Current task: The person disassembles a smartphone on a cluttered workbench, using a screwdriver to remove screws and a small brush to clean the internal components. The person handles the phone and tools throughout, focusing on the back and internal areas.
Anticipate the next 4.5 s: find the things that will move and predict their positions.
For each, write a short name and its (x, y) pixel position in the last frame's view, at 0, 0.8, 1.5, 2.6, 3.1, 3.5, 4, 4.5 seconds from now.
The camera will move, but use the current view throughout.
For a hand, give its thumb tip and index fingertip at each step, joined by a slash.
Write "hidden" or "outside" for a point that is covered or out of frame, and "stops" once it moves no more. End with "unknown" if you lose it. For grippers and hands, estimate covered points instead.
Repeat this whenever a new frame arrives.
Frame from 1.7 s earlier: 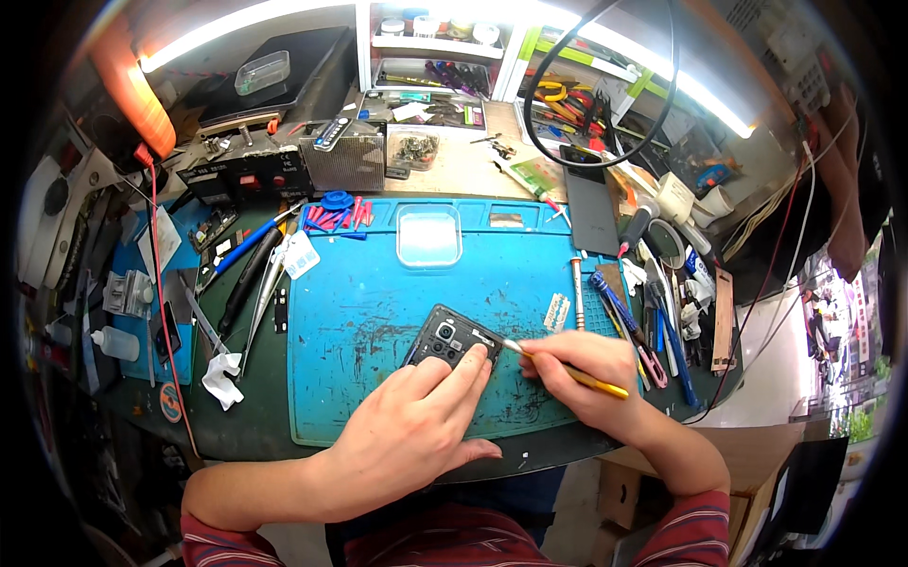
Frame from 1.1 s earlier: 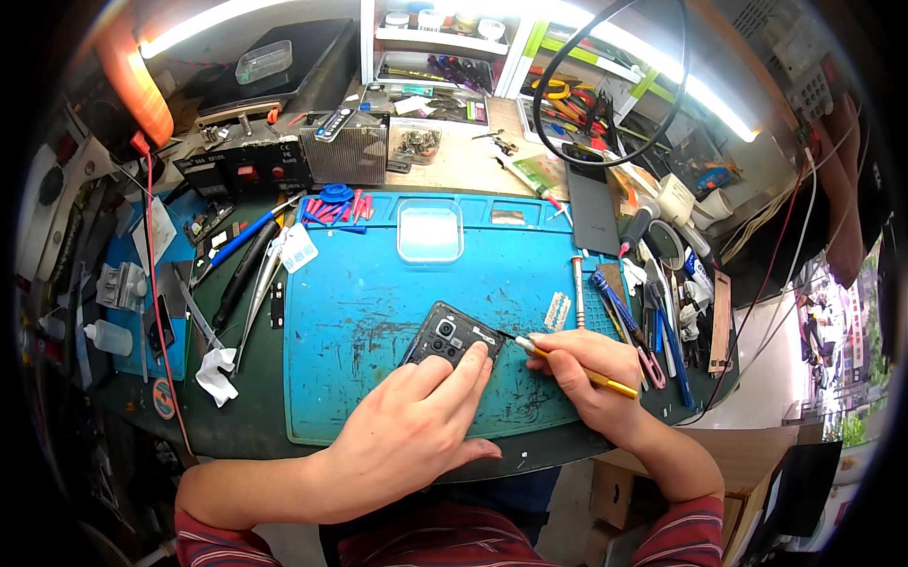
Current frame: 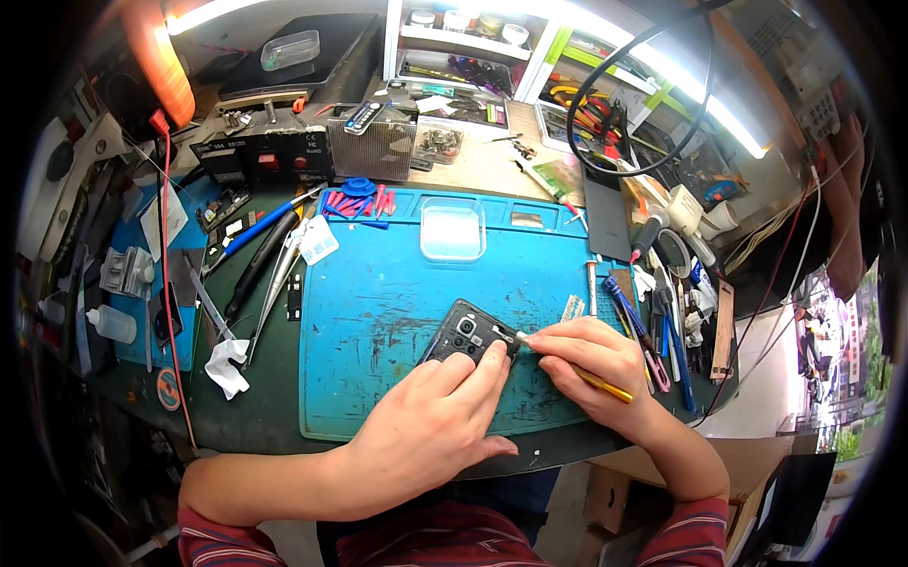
gold-handled craft knife: (576, 369) (558, 350) (559, 347) (566, 345) (572, 350) (570, 351) (582, 358) (580, 360)
right hand: (539, 361)/(527, 338) (525, 348)/(511, 328) (514, 338)/(502, 319) (526, 341)/(514, 325) (535, 344)/(523, 330) (540, 347)/(526, 333) (543, 351)/(529, 334) (552, 358)/(539, 341)

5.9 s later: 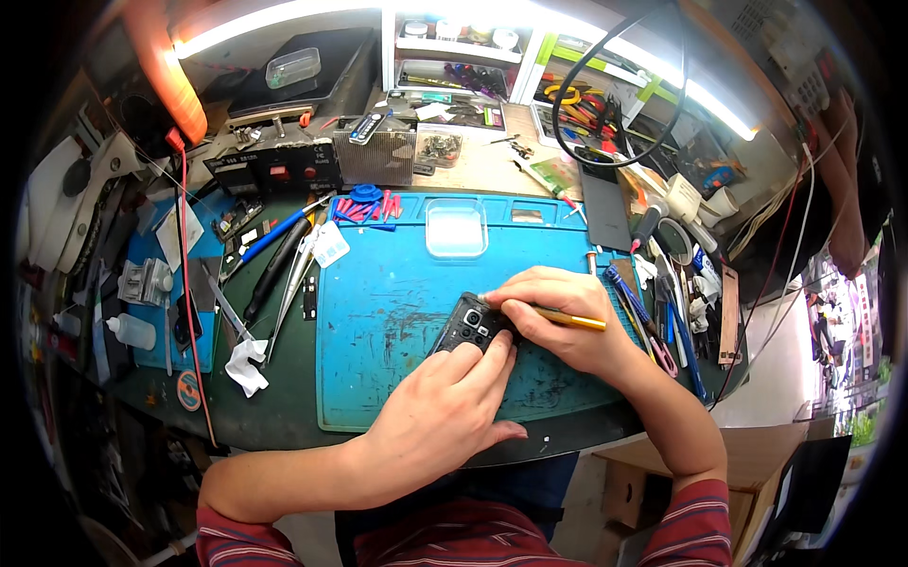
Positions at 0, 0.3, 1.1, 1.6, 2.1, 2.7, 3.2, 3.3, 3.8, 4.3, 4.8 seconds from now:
black smartphone with exposed internals: (470, 333) (470, 342) (475, 381) (478, 384) (481, 380) (483, 382) (459, 387) (460, 389) (459, 387) (455, 382) (453, 380)
gold-handled craft knife: (543, 312) (579, 299) (573, 398) (560, 423) (550, 425) (600, 351) (587, 385) (584, 389) (591, 356) (585, 344) (581, 338)
left hand: (508, 435)/(505, 348) (494, 441)/(491, 359) (451, 444)/(468, 373) (456, 445)/(474, 382) (457, 445)/(479, 383) (454, 442)/(476, 379) (434, 450)/(442, 381) (436, 450)/(443, 381) (428, 449)/(445, 377) (407, 432)/(436, 373) (411, 421)/(435, 370)
right hand: (515, 305)/(498, 295) (543, 293)/(530, 274) (541, 386)/(542, 356) (539, 398)/(534, 371) (533, 396)/(529, 365) (565, 363)/(551, 339) (556, 384)/(546, 362) (555, 384)/(544, 363) (559, 363)/(543, 348) (557, 351)/(538, 344) (548, 347)/(530, 341)

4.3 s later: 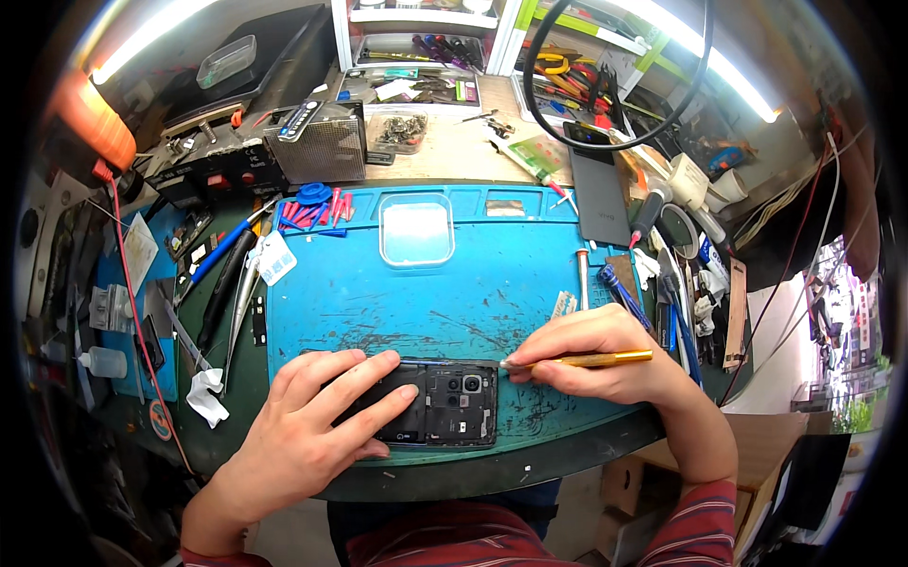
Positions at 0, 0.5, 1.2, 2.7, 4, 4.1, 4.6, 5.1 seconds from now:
gold-handled craft knife: (573, 361) (569, 356) (552, 362) (552, 367) (545, 366) (547, 366) (543, 365) (514, 362)
left hand: (378, 458)/(403, 398) (381, 446)/(401, 394) (417, 457)/(430, 374) (418, 453)/(418, 374) (414, 451)/(434, 375) (416, 451)/(434, 374) (410, 448)/(405, 383) (397, 447)/(390, 389)
right hand: (541, 370)/(519, 362) (530, 367)/(510, 359) (510, 370)/(488, 364) (516, 374)/(496, 365) (506, 375)/(483, 365) (508, 374)/(485, 364) (500, 374)/(480, 363) (465, 377)/(445, 361)

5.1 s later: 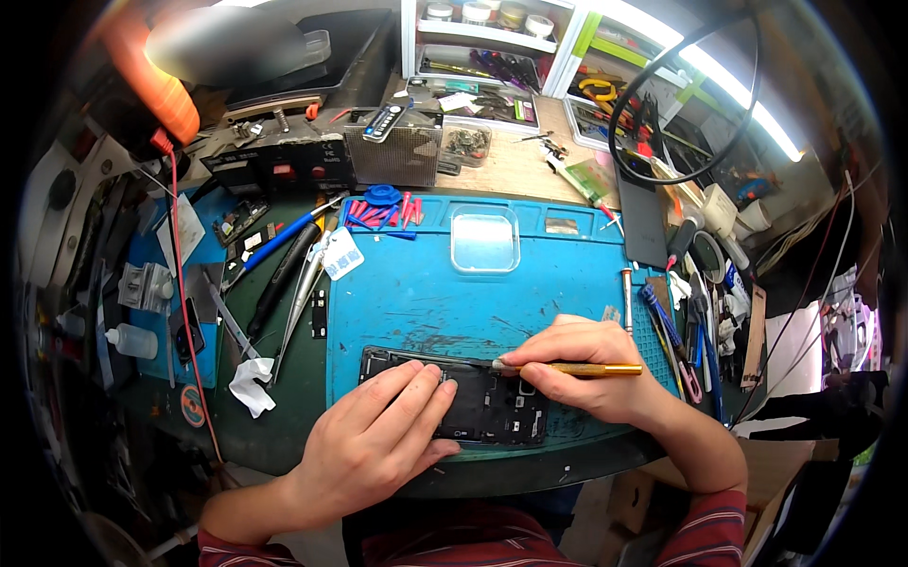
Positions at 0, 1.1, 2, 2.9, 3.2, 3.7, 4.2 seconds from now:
gold-handled craft knife: (566, 369) (548, 367) (550, 369) (542, 364) (549, 364) (545, 362) (533, 356)
right hand: (519, 380)/(502, 364) (506, 377)/(489, 362) (507, 377)/(487, 363) (504, 374)/(486, 360) (501, 372)/(484, 359) (497, 369)/(477, 357) (482, 363)/(463, 350)

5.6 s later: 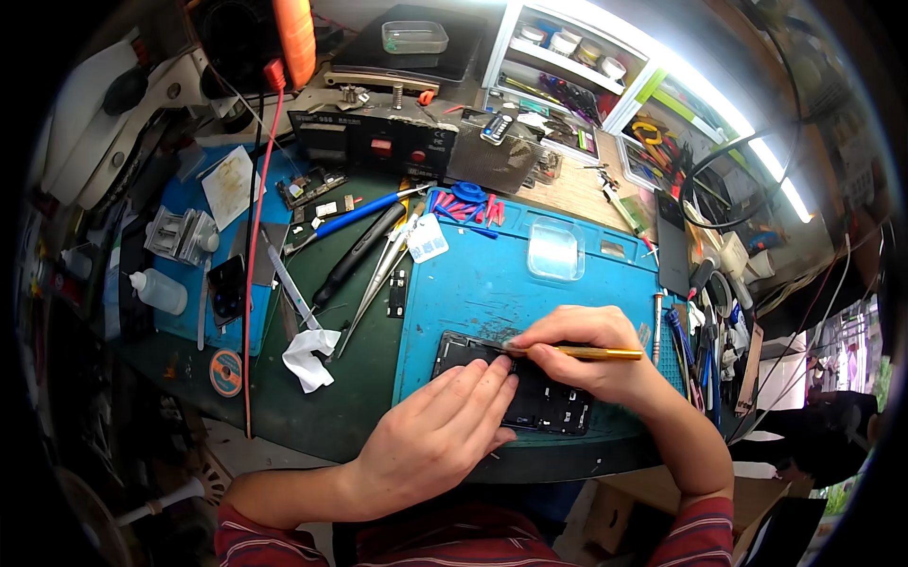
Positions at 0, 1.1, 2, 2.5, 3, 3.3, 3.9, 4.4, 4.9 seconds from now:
black smartphone with exposed internals: (526, 390) (521, 392) (554, 350) (548, 357) (550, 358) (549, 358) (541, 359) (536, 381) (536, 381)
gold-handled craft knife: (573, 352) (585, 379) (644, 483) (558, 476) (556, 477) (584, 457) (648, 405) (627, 439) (618, 445)
left hand: (504, 432)/(507, 379) (504, 451)/(503, 408) (537, 395)/(542, 336) (444, 401)/(485, 377) (447, 411)/(489, 386) (445, 412)/(486, 384) (480, 426)/(508, 375) (449, 433)/(482, 391) (443, 421)/(487, 390)
right hand: (528, 354)/(513, 343) (529, 388)/(511, 375) (614, 470)/(604, 460) (532, 459)/(531, 445) (526, 462)/(523, 447) (545, 455)/(544, 434) (625, 415)/(618, 396) (602, 448)/(596, 433) (593, 446)/(584, 433)

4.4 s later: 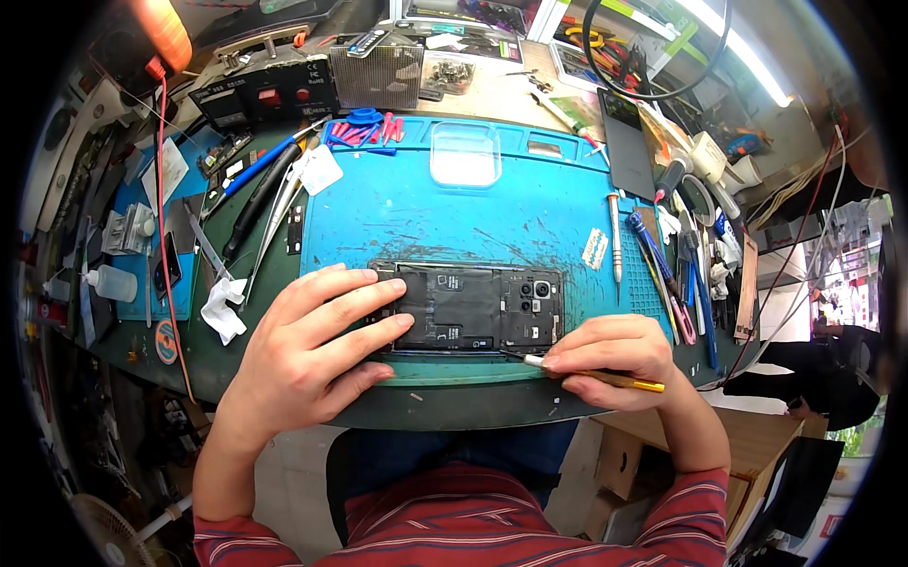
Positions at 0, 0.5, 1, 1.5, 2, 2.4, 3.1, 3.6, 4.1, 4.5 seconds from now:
gold-handled craft knife: (592, 373) (580, 380) (570, 384) (539, 383) (541, 382) (506, 381) (495, 382) (500, 390) (567, 431) (570, 392)
left hand: (377, 377)/(401, 324) (370, 363)/(406, 323) (368, 353)/(410, 322) (348, 337)/(410, 302) (329, 333)/(390, 264) (331, 332)/(392, 267) (332, 335)/(392, 266) (347, 337)/(394, 290) (361, 413)/(317, 416) (367, 336)/(387, 243)
right hand: (564, 385)/(549, 367) (552, 384)/(533, 367) (539, 385)/(520, 367) (511, 384)/(488, 364) (503, 381)/(477, 363) (476, 381)/(451, 363) (459, 382)/(432, 362) (457, 386)/(431, 365) (541, 411)/(512, 397) (541, 380)/(532, 354)

